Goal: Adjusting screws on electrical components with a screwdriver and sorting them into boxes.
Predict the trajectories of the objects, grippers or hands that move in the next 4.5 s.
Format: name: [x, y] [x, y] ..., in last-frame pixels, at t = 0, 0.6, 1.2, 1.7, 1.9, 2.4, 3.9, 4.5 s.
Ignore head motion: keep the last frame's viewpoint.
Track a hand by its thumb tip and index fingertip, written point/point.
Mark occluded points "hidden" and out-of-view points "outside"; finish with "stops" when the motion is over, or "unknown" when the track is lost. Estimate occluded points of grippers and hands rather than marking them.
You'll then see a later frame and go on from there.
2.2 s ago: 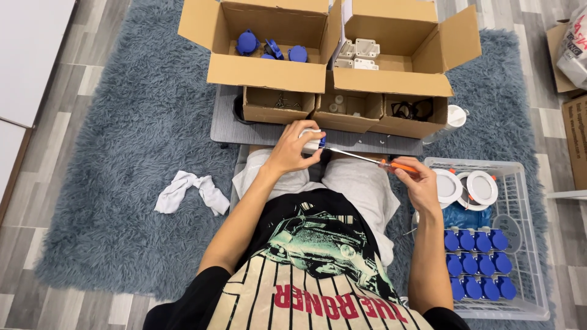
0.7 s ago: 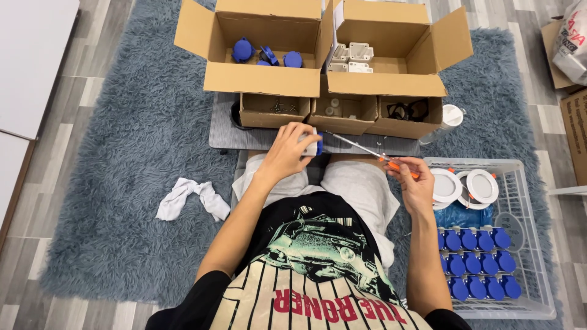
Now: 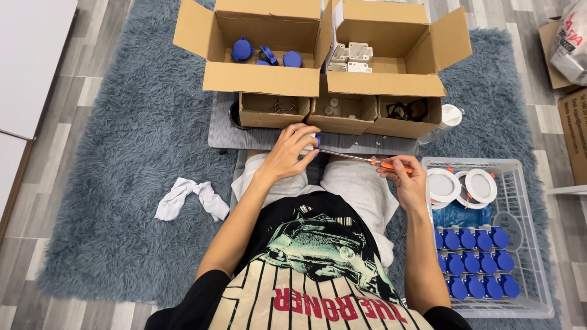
right hand: [399, 159]/[395, 156] [383, 170]/[388, 160] [381, 166]/[383, 157] [383, 163]/[385, 154] [388, 157]/[381, 155] [390, 157]/[383, 156] [391, 153]/[382, 154] [385, 164]/[388, 156]

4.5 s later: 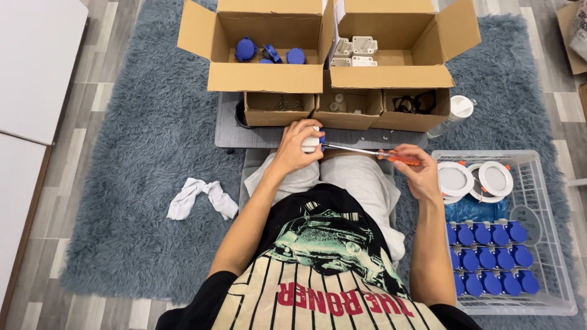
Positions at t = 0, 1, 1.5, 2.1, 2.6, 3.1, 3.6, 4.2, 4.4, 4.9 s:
left hand: [322, 149]/[322, 137] [323, 150]/[324, 137] [322, 147]/[324, 135] [318, 133]/[318, 133] [320, 145]/[314, 129] [321, 152]/[322, 131] [321, 148]/[321, 145] stops
right hand: [394, 160]/[398, 151] [397, 160]/[396, 153] [402, 153]/[396, 150] [410, 156]/[402, 151] [410, 160]/[408, 150] [411, 154]/[407, 149] [407, 156]/[403, 151] [407, 156]/[403, 152] [404, 156]/[400, 153] [404, 151]/[393, 152]

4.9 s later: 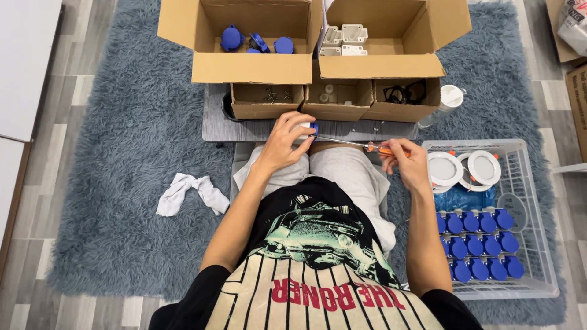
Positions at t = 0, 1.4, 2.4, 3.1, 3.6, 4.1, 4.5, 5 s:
left hand: [313, 137]/[314, 134] [312, 138]/[316, 133] [307, 141]/[312, 134] [309, 140]/[313, 132] [313, 132]/[315, 127] [290, 102]/[290, 104] [309, 135]/[305, 115] [308, 141]/[311, 117]
right hand: [396, 140]/[385, 141] [386, 148]/[382, 145] [383, 144]/[381, 139] [385, 143]/[381, 143] [393, 146]/[389, 142] [396, 146]/[393, 140] [395, 148]/[394, 138] [403, 143]/[396, 136]

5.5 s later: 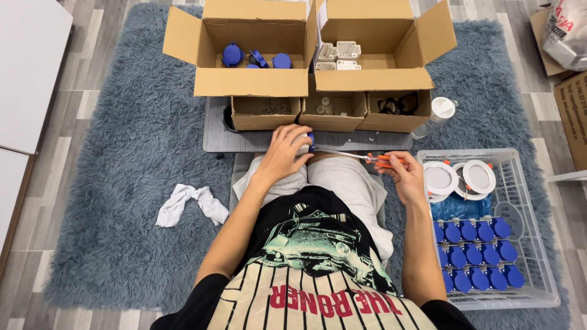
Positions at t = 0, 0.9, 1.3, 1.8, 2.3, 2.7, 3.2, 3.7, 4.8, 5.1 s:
orange-handled screwdriver: [363, 158] [363, 154] [363, 154] [362, 157] [361, 158] [362, 158] [363, 158] [365, 159] [332, 178] [323, 182]
left hand: [311, 154]/[312, 143] [312, 150]/[309, 144] [312, 151]/[311, 146] [311, 151]/[312, 147] [310, 153]/[312, 148] [308, 155]/[311, 149] [309, 154]/[311, 148] [313, 152]/[313, 145] [276, 116]/[278, 117] [309, 158]/[316, 137]
right hand: [394, 156]/[388, 152] [389, 152]/[383, 146] [383, 157]/[381, 151] [388, 151]/[382, 151] [387, 151]/[380, 151] [383, 155]/[380, 151] [385, 157]/[383, 153] [390, 159]/[388, 156] [353, 175]/[350, 171] [341, 187]/[340, 180]

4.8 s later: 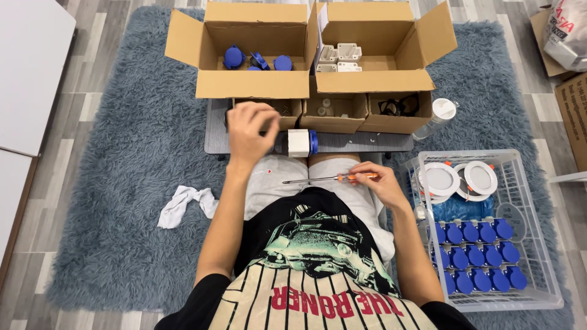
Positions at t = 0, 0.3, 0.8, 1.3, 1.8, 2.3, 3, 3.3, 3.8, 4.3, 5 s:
orange-handled screwdriver: [334, 178] [325, 182] [322, 189] [322, 189] [327, 187] [329, 187] [343, 171] [343, 173] [342, 176] [340, 179] [329, 189]
blue-capped socket insert with black base: [313, 141] [313, 142] [311, 145] [307, 141] [316, 157] [301, 155] [283, 151] [283, 154] [283, 156] stops
left hand: [278, 117]/[280, 117] [311, 158]/[318, 137] [303, 159]/[314, 147] [309, 158]/[314, 137] [318, 171]/[326, 154] [310, 165]/[300, 147] [272, 144]/[285, 140] [292, 149]/[294, 146] [295, 149]/[294, 150] [296, 148]/[293, 152] [296, 152]/[291, 160]
right hand: [355, 174]/[352, 171] [343, 187]/[342, 180] [338, 196]/[335, 190] [338, 197]/[335, 192] [341, 179]/[339, 174] [343, 197]/[341, 186] [354, 184]/[355, 173] [352, 184]/[352, 174] [354, 187]/[354, 177] [352, 191]/[351, 182] [341, 199]/[336, 197]

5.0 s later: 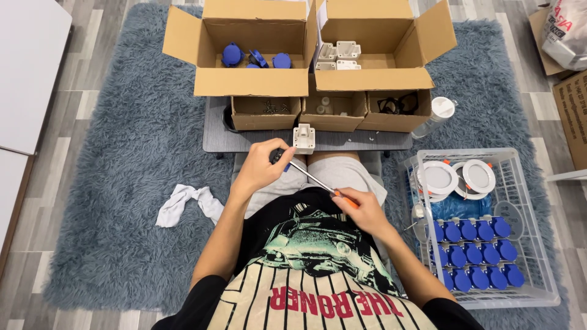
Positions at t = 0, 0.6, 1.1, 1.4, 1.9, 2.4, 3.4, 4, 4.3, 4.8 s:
left hand: [293, 150]/[288, 159] [288, 147]/[283, 159] [286, 145]/[282, 158] [284, 139]/[280, 151] [287, 144]/[282, 153] [290, 143]/[281, 151] [293, 141]/[284, 150] stops

